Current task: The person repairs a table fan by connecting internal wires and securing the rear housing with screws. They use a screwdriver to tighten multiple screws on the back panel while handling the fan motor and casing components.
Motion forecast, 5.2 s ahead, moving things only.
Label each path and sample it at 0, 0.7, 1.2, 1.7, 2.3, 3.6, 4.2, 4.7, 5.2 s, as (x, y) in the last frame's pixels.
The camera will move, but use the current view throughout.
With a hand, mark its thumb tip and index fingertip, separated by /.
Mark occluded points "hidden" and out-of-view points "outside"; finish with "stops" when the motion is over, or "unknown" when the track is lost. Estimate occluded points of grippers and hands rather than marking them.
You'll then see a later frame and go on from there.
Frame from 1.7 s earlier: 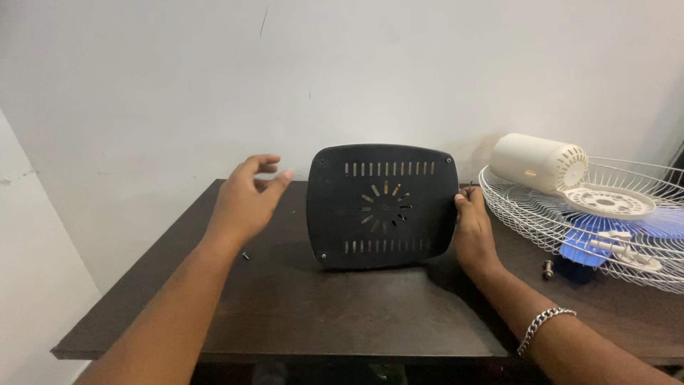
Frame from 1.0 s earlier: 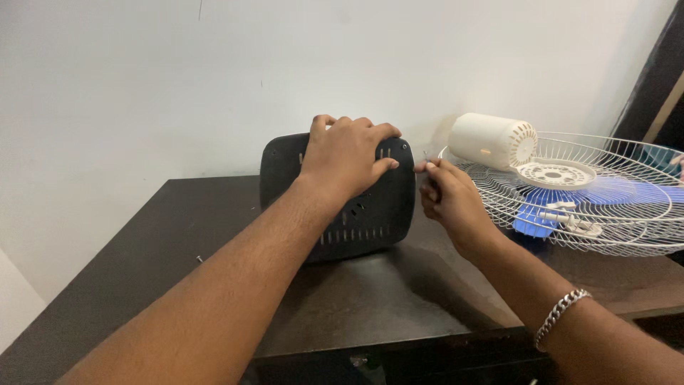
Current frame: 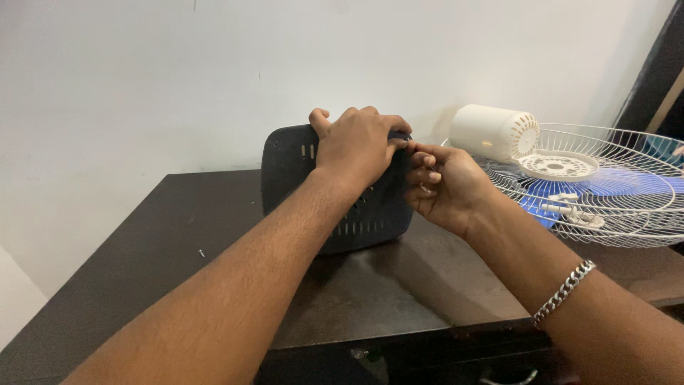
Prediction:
right hand: (423, 148)/(413, 149) (415, 142)/(406, 152) (415, 148)/(414, 155) (422, 145)/(411, 154) (416, 146)/(393, 141) (420, 149)/(413, 143) (413, 143)/(410, 142) (418, 146)/(411, 142) (412, 146)/(407, 137)

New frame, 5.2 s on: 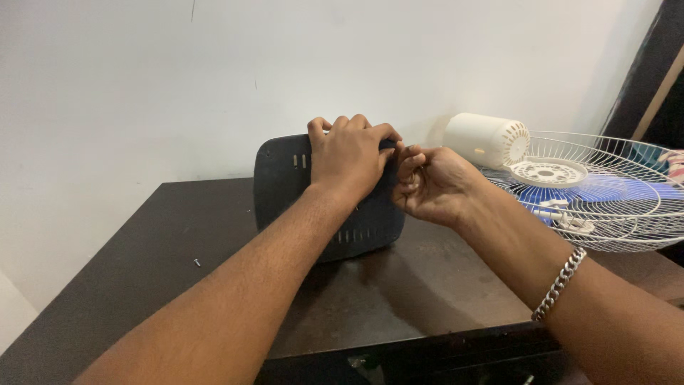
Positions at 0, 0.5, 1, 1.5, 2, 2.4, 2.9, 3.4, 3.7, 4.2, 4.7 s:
small metal screwdriver: hidden hidden (401, 150) hidden hidden hidden hidden hidden (400, 154) (402, 155) (396, 166)
right hand: (409, 154)/(404, 146) (406, 151)/(398, 167) (409, 141)/(406, 165) (393, 144)/(410, 161) (393, 141)/(398, 157) (397, 147)/(408, 157) (405, 148)/(400, 163) (401, 149)/(406, 155) (408, 150)/(401, 163) (410, 162)/(394, 166) (401, 153)/(389, 149)

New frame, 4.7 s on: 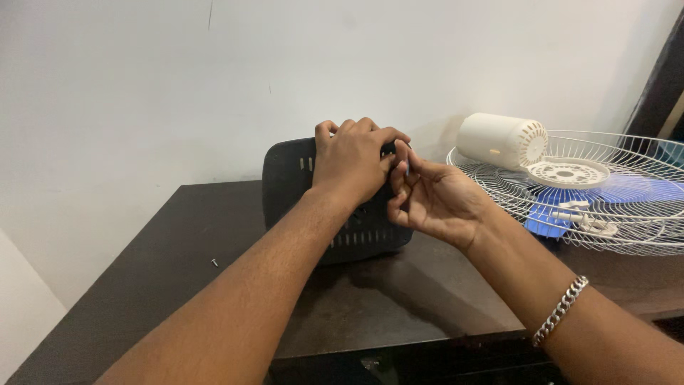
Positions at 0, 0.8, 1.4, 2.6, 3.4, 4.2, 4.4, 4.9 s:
right hand: (412, 152)/(400, 149) (409, 158)/(404, 149) (410, 159)/(404, 148) (412, 151)/(406, 154) (423, 148)/(417, 159) (408, 157)/(389, 154) stops

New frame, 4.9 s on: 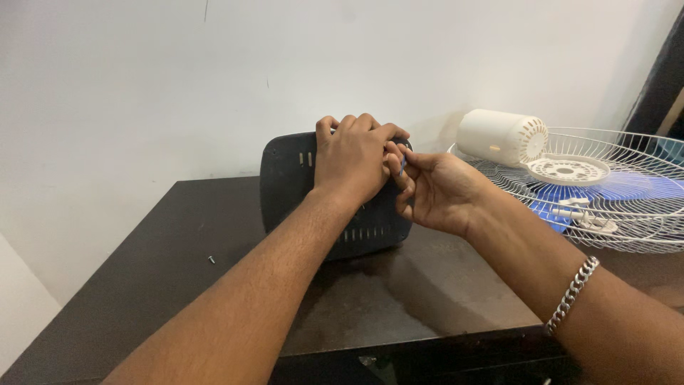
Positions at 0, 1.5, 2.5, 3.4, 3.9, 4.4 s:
small metal screwdriver: (404, 164) hidden (403, 165) (406, 155) (408, 150) (410, 167)
right hand: (406, 148)/(393, 149) (432, 150)/(439, 154) (406, 151)/(387, 152) (407, 151)/(404, 148) (428, 155)/(424, 155) (413, 152)/(393, 163)

